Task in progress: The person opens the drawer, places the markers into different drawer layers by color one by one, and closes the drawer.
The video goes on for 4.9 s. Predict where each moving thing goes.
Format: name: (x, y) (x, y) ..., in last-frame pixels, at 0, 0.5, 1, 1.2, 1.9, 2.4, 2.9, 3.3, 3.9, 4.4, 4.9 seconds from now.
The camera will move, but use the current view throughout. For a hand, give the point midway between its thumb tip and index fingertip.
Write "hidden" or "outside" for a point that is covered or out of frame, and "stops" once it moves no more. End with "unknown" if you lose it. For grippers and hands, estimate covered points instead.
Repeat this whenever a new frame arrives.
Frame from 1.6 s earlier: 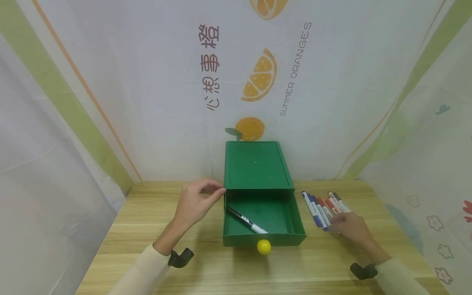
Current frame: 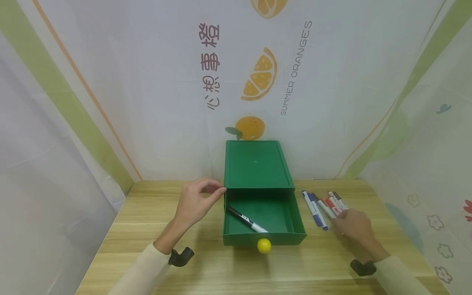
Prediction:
black-capped white marker: (325, 207) (328, 202) (333, 197) (332, 196) (329, 192) (325, 189) (324, 186) (322, 185) (304, 194) (280, 203) (268, 201)
right hand: (333, 224) (338, 215) (344, 212) (344, 211) (342, 207) (338, 204) (339, 202) (340, 201) (319, 207) (298, 214) (284, 208)

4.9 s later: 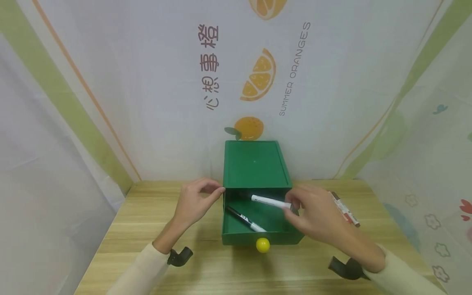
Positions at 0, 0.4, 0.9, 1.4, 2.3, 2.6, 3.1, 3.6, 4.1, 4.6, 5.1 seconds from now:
black-capped white marker: (267, 201) (262, 202) (257, 203) (254, 206) (250, 217) stops
right hand: (283, 208) (277, 207) (271, 213) (270, 218) (271, 217) (283, 206) (313, 193) (333, 198) (348, 206) (354, 216) (353, 220)

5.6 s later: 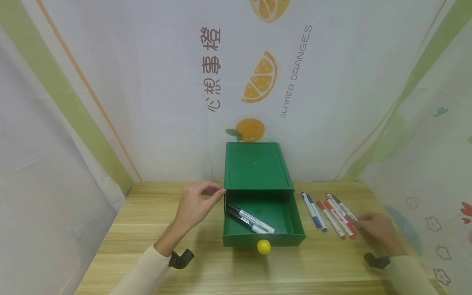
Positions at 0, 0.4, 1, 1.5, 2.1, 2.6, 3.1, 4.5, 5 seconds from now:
black-capped white marker: (346, 210) (346, 210) (349, 209) (349, 205) (342, 196) (333, 189) (327, 183) (290, 191) (277, 201)
right hand: (355, 223) (355, 223) (356, 221) (356, 216) (351, 208) (341, 201) (334, 193) (302, 199) (291, 208)

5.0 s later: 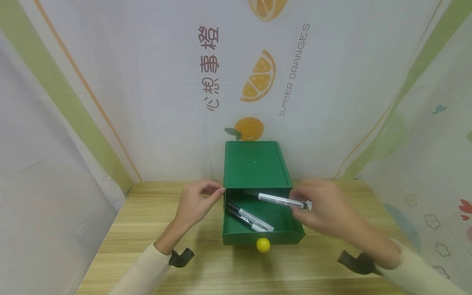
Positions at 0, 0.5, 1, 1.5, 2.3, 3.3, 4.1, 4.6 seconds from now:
black-capped white marker: (276, 199) (265, 205) (261, 206) stops
right hand: (290, 207) (278, 209) (272, 213) (270, 216) (269, 217) (289, 208) (299, 238) (298, 234)

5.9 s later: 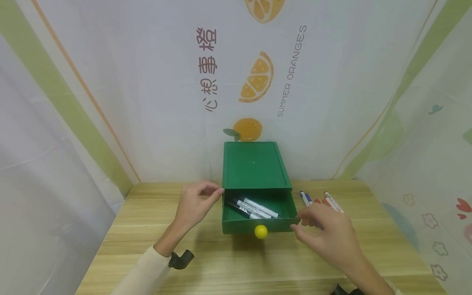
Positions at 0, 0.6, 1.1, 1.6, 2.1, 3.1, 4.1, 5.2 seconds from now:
green drawer with yellow knob: (260, 210) (260, 210) (259, 208) (258, 203) (257, 200) stops
left hand: (219, 191) (219, 192) (219, 191) (218, 191) (218, 191) (219, 191) (222, 200) (223, 201)
right hand: (292, 226) (264, 237) (259, 236) (259, 224) (257, 211) (257, 203) (255, 220) (253, 225)

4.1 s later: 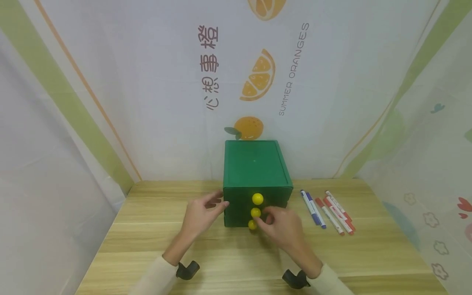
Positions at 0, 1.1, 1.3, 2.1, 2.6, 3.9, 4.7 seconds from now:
green drawer with yellow knob: (255, 211) (255, 213) (255, 213) (257, 220) (258, 227) (258, 236) (258, 236)
right hand: (256, 218) (254, 224) (254, 226) (257, 239) (255, 255) (280, 260) (316, 219)

